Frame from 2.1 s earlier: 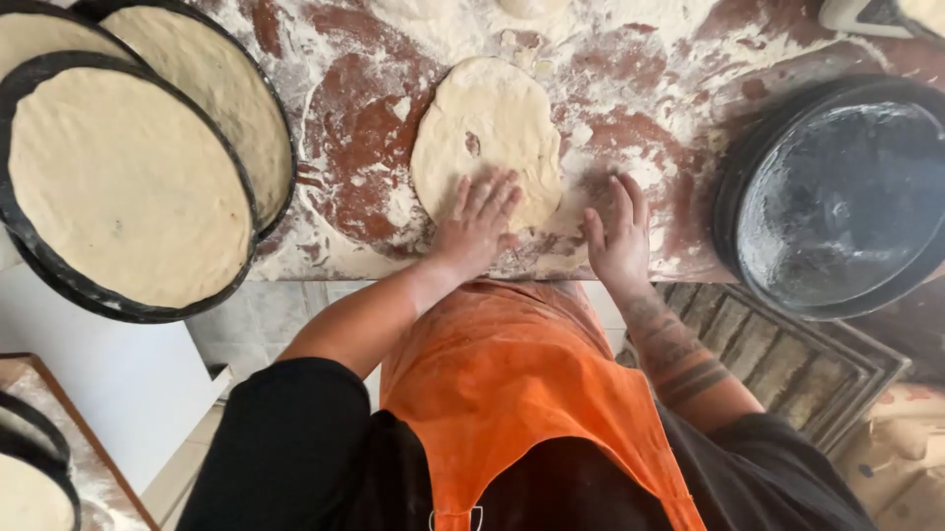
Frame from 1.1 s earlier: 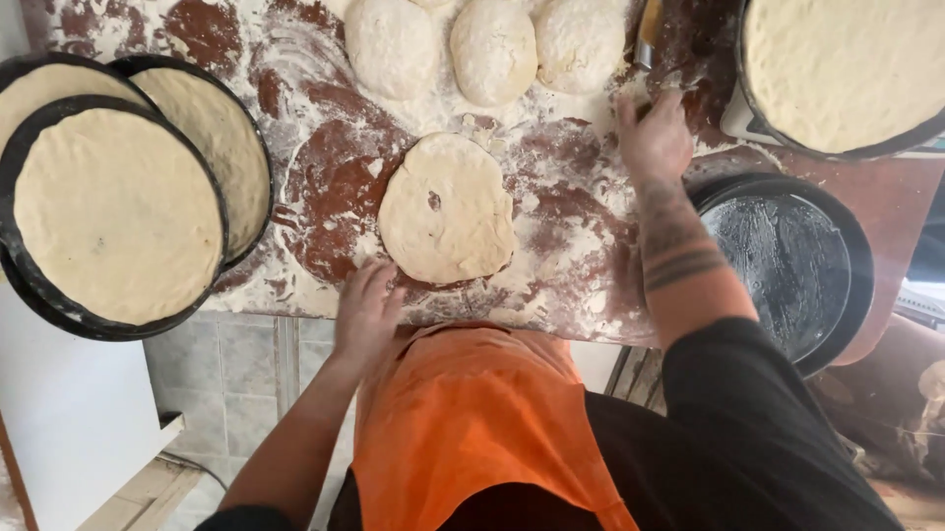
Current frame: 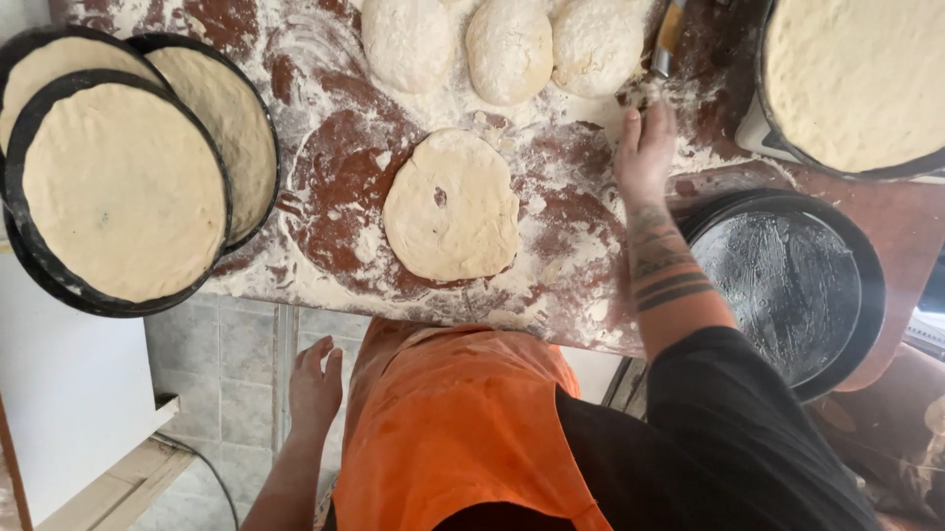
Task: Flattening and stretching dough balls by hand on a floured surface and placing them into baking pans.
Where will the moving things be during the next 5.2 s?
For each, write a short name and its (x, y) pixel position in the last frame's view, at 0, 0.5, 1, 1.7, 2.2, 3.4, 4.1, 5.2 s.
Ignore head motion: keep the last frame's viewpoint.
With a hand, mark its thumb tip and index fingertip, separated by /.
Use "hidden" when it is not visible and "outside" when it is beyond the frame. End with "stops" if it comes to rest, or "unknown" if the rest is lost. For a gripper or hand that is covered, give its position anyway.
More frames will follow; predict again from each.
left hand: (335, 351)/(331, 340) (395, 290)/(386, 272) (395, 292)/(389, 276) (355, 305)/(354, 295) (306, 315)/(305, 306) (254, 326)/(263, 316) (419, 233)/(427, 183) (437, 257)/(430, 215)
right hand: (636, 109)/(647, 87) (576, 144)/(573, 127) (601, 134)/(605, 136) (511, 142)/(530, 154) (478, 202)/(492, 203) (348, 183)/(374, 132) (440, 230)/(448, 178) (420, 258)/(433, 210)

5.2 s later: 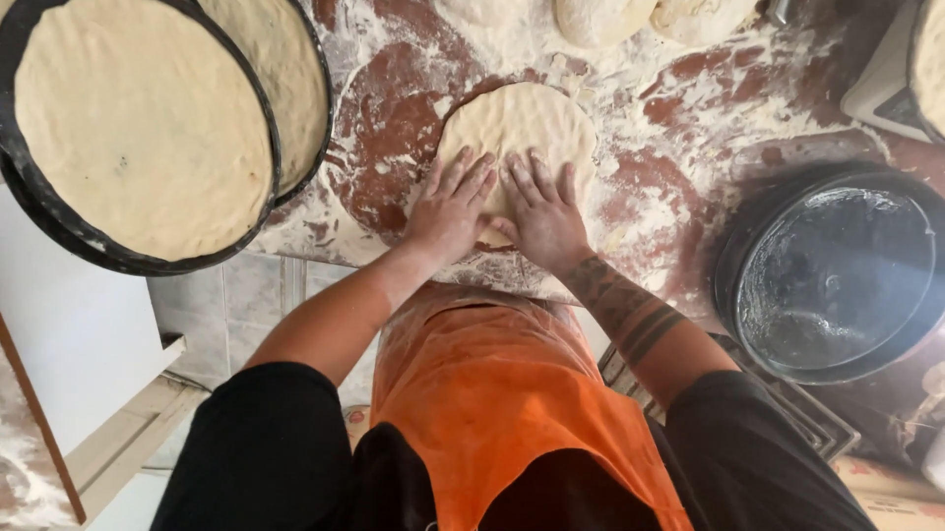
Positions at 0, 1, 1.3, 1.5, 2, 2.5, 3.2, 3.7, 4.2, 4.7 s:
flattened round of dough: (515, 159) (517, 151) (522, 166) (522, 167) (521, 162) (516, 162) (516, 158) (511, 140) (543, 173) (818, 387)
left hand: (499, 221)/(495, 174) (504, 201)/(507, 157) (509, 173)/(501, 172) (510, 167)/(505, 164) (517, 214)/(520, 182) (484, 176)/(458, 175) (486, 167)/(473, 175) (463, 137)/(470, 131) (475, 152)/(492, 148) (776, 332)/(801, 305)
right hand: (486, 223)/(499, 169) (510, 218)/(509, 157) (581, 193)/(580, 177) (598, 210)/(604, 188) (551, 192)/(556, 180) (563, 187)/(566, 190) (542, 173)/(537, 179) (580, 150)/(555, 138) (622, 181)/(588, 163) outside/(923, 409)

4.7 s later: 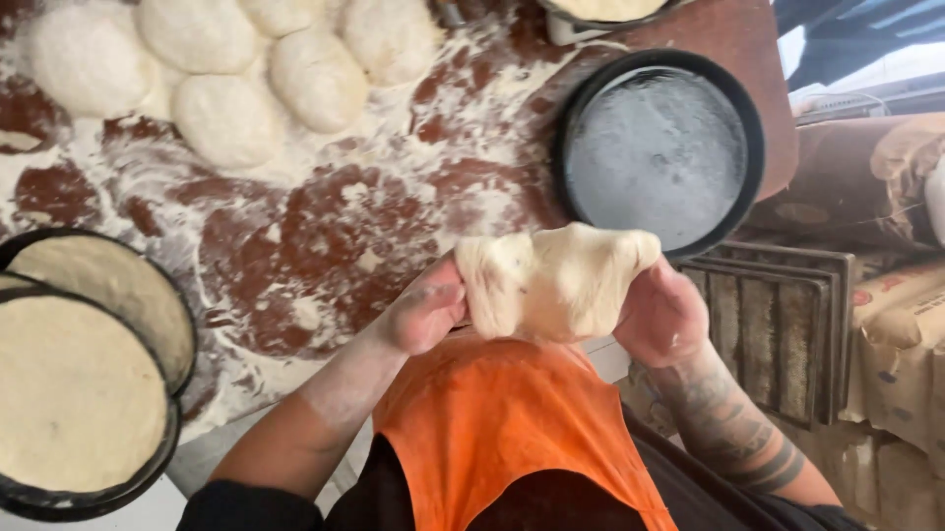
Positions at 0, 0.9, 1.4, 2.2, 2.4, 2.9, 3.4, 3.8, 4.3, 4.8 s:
flattened round of dough: (554, 280) (675, 146) (679, 148) (675, 149) (664, 152) (680, 162) (602, 214) (382, 247) stops
round black baking pan: (661, 155) (661, 155) (661, 155) (661, 155) (658, 159) (681, 164) (612, 206) (393, 243) (385, 244) (385, 244)
left hand: (482, 263)/(517, 227) (636, 194)/(612, 161) (619, 191)/(599, 147) (630, 199)/(619, 179) (572, 158)/(550, 150) (579, 163)/(563, 168) (433, 355)/(425, 354) (360, 371)/(356, 368) (347, 251)/(315, 232) (321, 243)/(298, 234)
right hand: (652, 252)/(622, 248) (691, 218)/(712, 182) (704, 216)/(734, 163) (727, 224)/(739, 220) (727, 205)/(736, 230) (764, 207)/(758, 228) (702, 253)/(712, 259) (476, 244)/(484, 250) (415, 207)/(422, 196) (439, 185)/(454, 168)

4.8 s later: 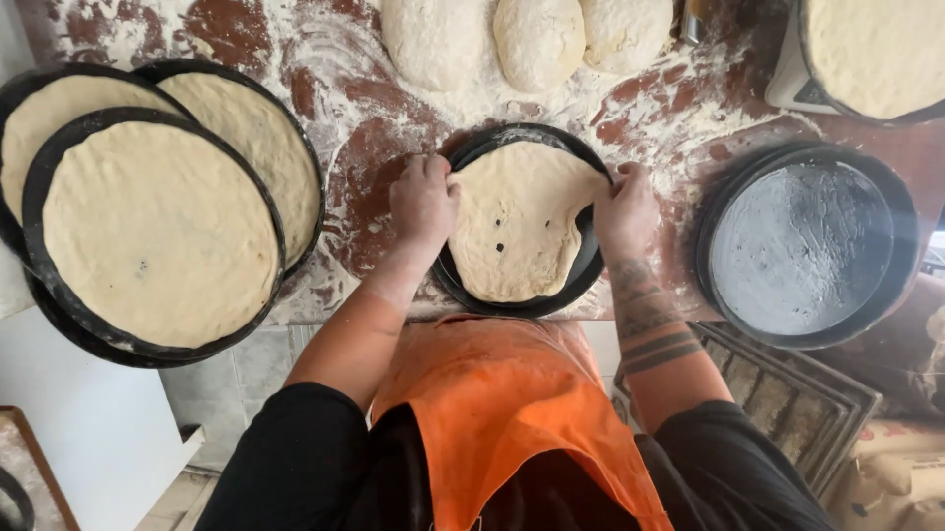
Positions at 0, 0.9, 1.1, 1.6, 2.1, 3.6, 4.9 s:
left hand: (459, 189)/(447, 172) (515, 225)/(513, 167) (499, 239)/(497, 183) (491, 263)/(469, 209) (501, 216)/(497, 173) (477, 255)/(457, 209) (436, 312)/(431, 293)
right hand: (601, 184)/(621, 173) (532, 231)/(553, 182) (537, 253)/(555, 205) (545, 277)/(576, 234) (520, 207)/(550, 163) (545, 261)/(577, 220) (432, 315)/(437, 258)

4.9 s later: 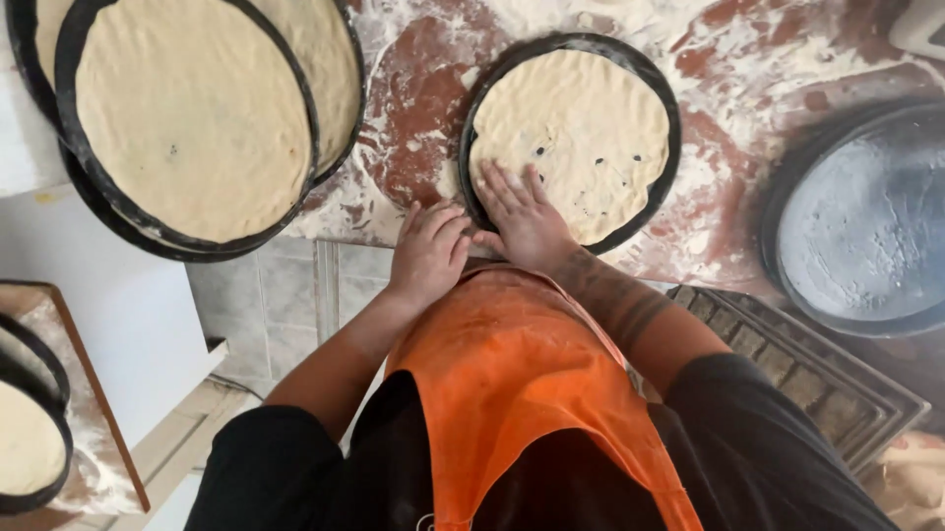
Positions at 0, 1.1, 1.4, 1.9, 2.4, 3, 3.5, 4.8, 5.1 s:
flattened round of dough: (569, 145) (575, 138) (579, 137) (575, 135) (573, 135) (576, 135) stops
left hand: (470, 239)/(467, 219) (519, 216)/(513, 161) (532, 210)/(533, 154) (526, 213)/(536, 161) (538, 179)/(533, 127) (570, 130)/(588, 79) (622, 98)/(620, 49) (662, 191)/(673, 153) (644, 218)/(673, 173)
right hand: (466, 240)/(478, 180) (536, 256)/(543, 215) (527, 227)/(566, 183) (522, 213)/(547, 165) (527, 187)/(553, 144) (571, 123)/(599, 77) (609, 87)/(619, 55) (676, 204)/(696, 184) (654, 223)/(691, 199)

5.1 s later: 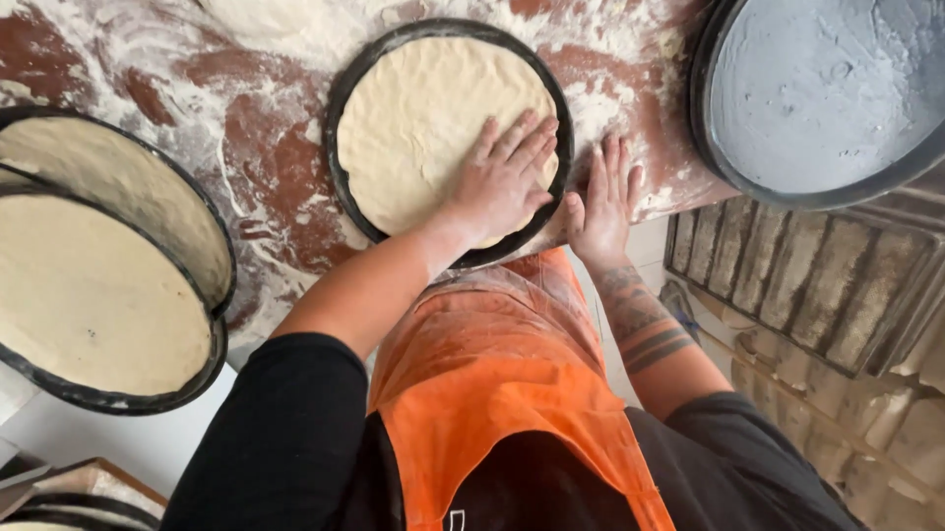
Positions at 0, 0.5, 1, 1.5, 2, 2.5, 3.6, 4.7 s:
left hand: (550, 196)/(557, 138) (557, 193)/(567, 141) (553, 180)/(561, 151) (540, 146)/(538, 83) (519, 154)/(541, 98) (532, 178)/(552, 130) (537, 242)/(555, 194) (432, 295)/(431, 261)
right hand: (565, 193)/(595, 150) (557, 199)/(587, 147) (556, 202)/(587, 149) (562, 204)/(587, 153) (563, 199)/(588, 150) (563, 196)/(591, 150) (557, 201)/(589, 148) (459, 295)/(453, 242)

